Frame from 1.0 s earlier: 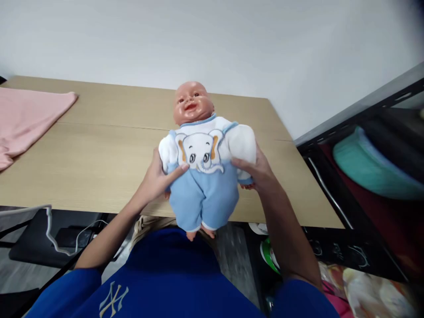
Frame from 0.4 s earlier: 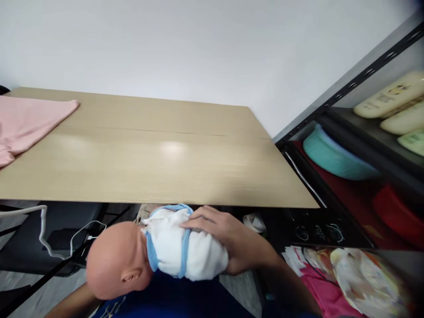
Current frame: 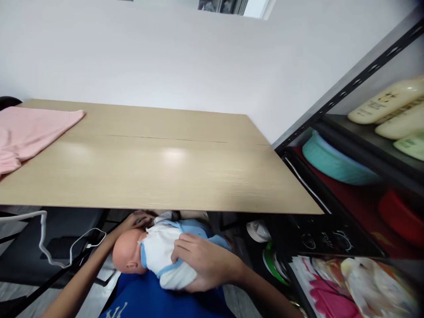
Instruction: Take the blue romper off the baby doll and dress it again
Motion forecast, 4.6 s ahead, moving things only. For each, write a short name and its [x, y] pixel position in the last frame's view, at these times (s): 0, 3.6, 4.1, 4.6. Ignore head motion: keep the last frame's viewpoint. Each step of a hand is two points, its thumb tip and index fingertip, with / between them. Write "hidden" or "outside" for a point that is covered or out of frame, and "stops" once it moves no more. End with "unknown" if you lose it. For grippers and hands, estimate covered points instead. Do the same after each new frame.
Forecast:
blue elephant romper: [189, 232] [206, 248] [239, 247] [301, 236]
left hand: [150, 217]/[152, 215] [156, 233]/[152, 235] [152, 232]/[149, 234] [154, 229]/[149, 232]
right hand: [178, 292]/[171, 266] [217, 239]/[218, 244] [265, 241]/[268, 244] [294, 237]/[302, 239]

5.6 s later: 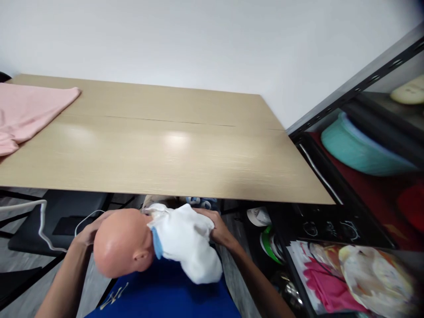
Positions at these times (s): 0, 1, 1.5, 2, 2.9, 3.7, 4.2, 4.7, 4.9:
baby doll in white outfit: [169, 237] [182, 209] [184, 171] [185, 148] [184, 132] stops
right hand: [195, 223]/[187, 212] [234, 236]/[214, 186] [201, 168]/[204, 154] [199, 140]/[200, 140] [203, 142]/[209, 137] stops

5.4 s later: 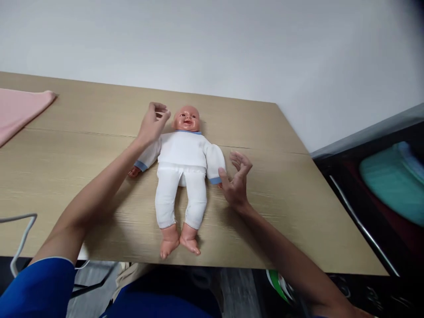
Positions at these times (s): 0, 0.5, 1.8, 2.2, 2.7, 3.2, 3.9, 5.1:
blue elephant romper: hidden hidden [191, 260] outside outside outside outside [174, 297]
left hand: [171, 113]/[165, 109] outside [161, 260]/[165, 244] outside outside outside outside/[179, 281] [151, 317]/[160, 274]
right hand: [219, 169]/[234, 155] [225, 221]/[230, 230] [216, 255]/[216, 247] outside outside outside outside/[169, 273] outside/[152, 263]

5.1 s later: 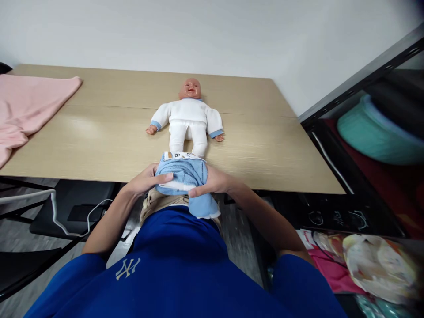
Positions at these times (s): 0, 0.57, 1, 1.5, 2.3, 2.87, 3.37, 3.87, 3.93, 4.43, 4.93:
blue elephant romper: [186, 179] [185, 171] [186, 173] [189, 159] [195, 160] [198, 157] [201, 152] [202, 154] [203, 154] [204, 152] [202, 148]
left hand: [174, 178]/[177, 177] [172, 167]/[170, 161] [174, 172]/[173, 162] [172, 158]/[174, 152] [187, 138]/[186, 132] [202, 146]/[197, 135] [197, 150]/[204, 140] [199, 153]/[201, 151] [196, 157]/[196, 156] [204, 145]/[199, 150] [197, 146]/[200, 148]
right hand: [185, 195]/[171, 168] [182, 166]/[182, 161] [184, 172]/[182, 156] [188, 158]/[184, 148] [214, 145]/[207, 146] [214, 155]/[218, 147] [216, 135]/[208, 137] [214, 152]/[218, 156] [215, 146]/[217, 152] [222, 163]/[206, 159] [211, 142]/[204, 148]

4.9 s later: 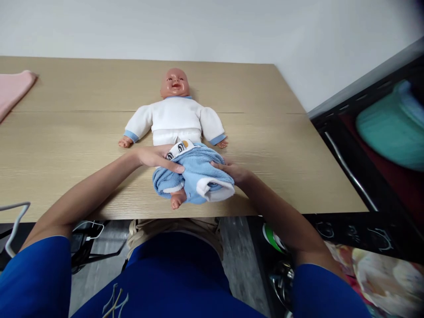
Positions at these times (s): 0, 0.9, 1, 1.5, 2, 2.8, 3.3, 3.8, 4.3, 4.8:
blue elephant romper: [193, 172] [198, 187] [199, 189] [197, 192] [201, 190] [195, 177] [193, 174] [188, 170] [174, 153] [173, 150]
left hand: [185, 177]/[190, 171] [190, 183]/[192, 169] [188, 183]/[193, 170] [185, 187]/[194, 172] [195, 188]/[200, 166] [192, 182]/[198, 169] [199, 196]/[200, 171] [169, 175]/[168, 168] [157, 134]/[152, 134] [161, 128]/[153, 131]
right hand: [205, 165]/[196, 167] [207, 190]/[210, 181] [208, 190]/[210, 181] [207, 199]/[210, 193] [211, 194]/[215, 190] [211, 179]/[213, 170] [211, 181]/[214, 169] [206, 150]/[208, 151] [189, 143]/[194, 143] [186, 129]/[192, 133]

